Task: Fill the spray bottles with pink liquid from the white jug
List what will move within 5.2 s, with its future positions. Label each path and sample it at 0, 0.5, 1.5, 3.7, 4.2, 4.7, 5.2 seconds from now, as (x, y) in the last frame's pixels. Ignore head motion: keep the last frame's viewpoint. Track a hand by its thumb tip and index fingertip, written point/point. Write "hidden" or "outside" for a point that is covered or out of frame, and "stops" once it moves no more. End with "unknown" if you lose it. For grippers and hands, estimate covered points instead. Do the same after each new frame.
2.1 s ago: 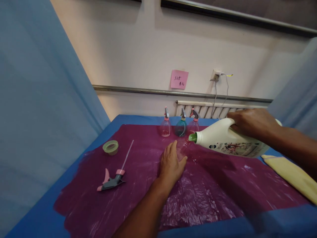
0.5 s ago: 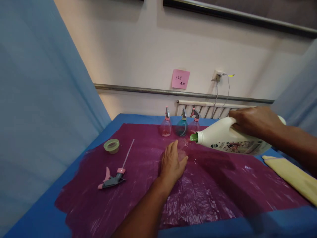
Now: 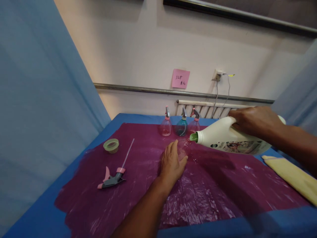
white jug with green spout: (237, 137) (237, 137) (236, 137) (229, 139) stops
left hand: (184, 157)/(177, 141) (184, 157)/(177, 141) (184, 157)/(177, 141) (186, 158)/(172, 143) (185, 159)/(174, 141) (185, 161)/(173, 141) (130, 184)/(135, 168)
right hand: (234, 122)/(235, 122) (234, 122)/(236, 122) (234, 122)/(235, 122) (211, 143)/(211, 133) (184, 154)/(185, 141) (184, 155)/(185, 142) (183, 157)/(184, 144)

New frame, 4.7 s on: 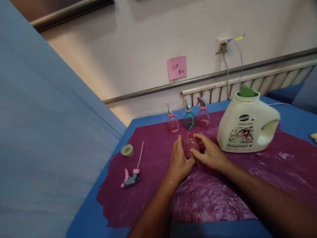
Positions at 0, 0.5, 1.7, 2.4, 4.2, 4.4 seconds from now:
grey and pink spray head with tube: (131, 180) hidden (166, 128) (174, 116) (190, 125) (190, 126)
left hand: (194, 156)/(180, 137) (144, 182)/(148, 168) (177, 121)/(173, 131) (188, 111)/(177, 119) (193, 131)/(199, 133) (193, 128)/(196, 128)

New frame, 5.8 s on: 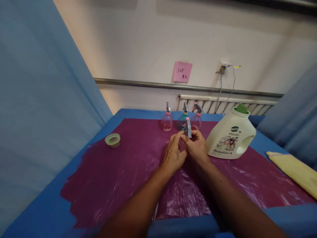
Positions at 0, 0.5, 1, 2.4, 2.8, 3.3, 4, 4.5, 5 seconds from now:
clear pink bottle: (184, 145) (184, 144) (185, 149) (185, 153) stops
left hand: (186, 147)/(183, 132) (187, 149)/(184, 132) (189, 153)/(185, 134) (190, 156)/(186, 136) (190, 155)/(186, 137) (191, 155)/(186, 136) (184, 157)/(184, 136) (185, 157)/(184, 143) (183, 159)/(185, 144)
right hand: (181, 135)/(186, 133) (186, 136)/(186, 127) (183, 140)/(188, 132) unknown

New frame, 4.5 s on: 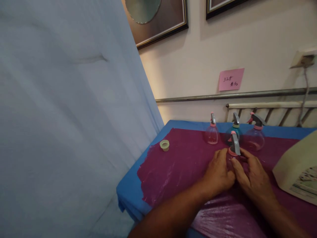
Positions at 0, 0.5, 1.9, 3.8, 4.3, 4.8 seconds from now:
clear pink bottle: (233, 164) (234, 166) (189, 129) (193, 129) stops
grey and pink spray head with tube: (235, 143) (235, 144) (188, 116) (191, 114) stops
clear pink bottle: (212, 135) (212, 135) (212, 135) (212, 135) (211, 128) (215, 134)
left hand: (235, 172)/(235, 155) (233, 173)/(235, 156) (191, 132)/(182, 122) (176, 155)/(172, 145) (218, 131)/(206, 121) (222, 137)/(212, 125)
right hand: (233, 161)/(236, 148) (232, 162)/(236, 150) (224, 158)/(230, 143) outside outside unknown

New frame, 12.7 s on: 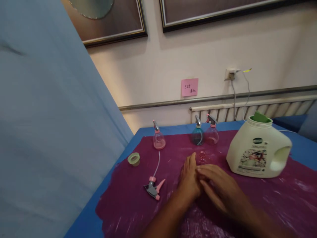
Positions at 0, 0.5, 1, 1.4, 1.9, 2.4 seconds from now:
right hand: (205, 182)/(196, 172) (216, 186)/(209, 177) unknown

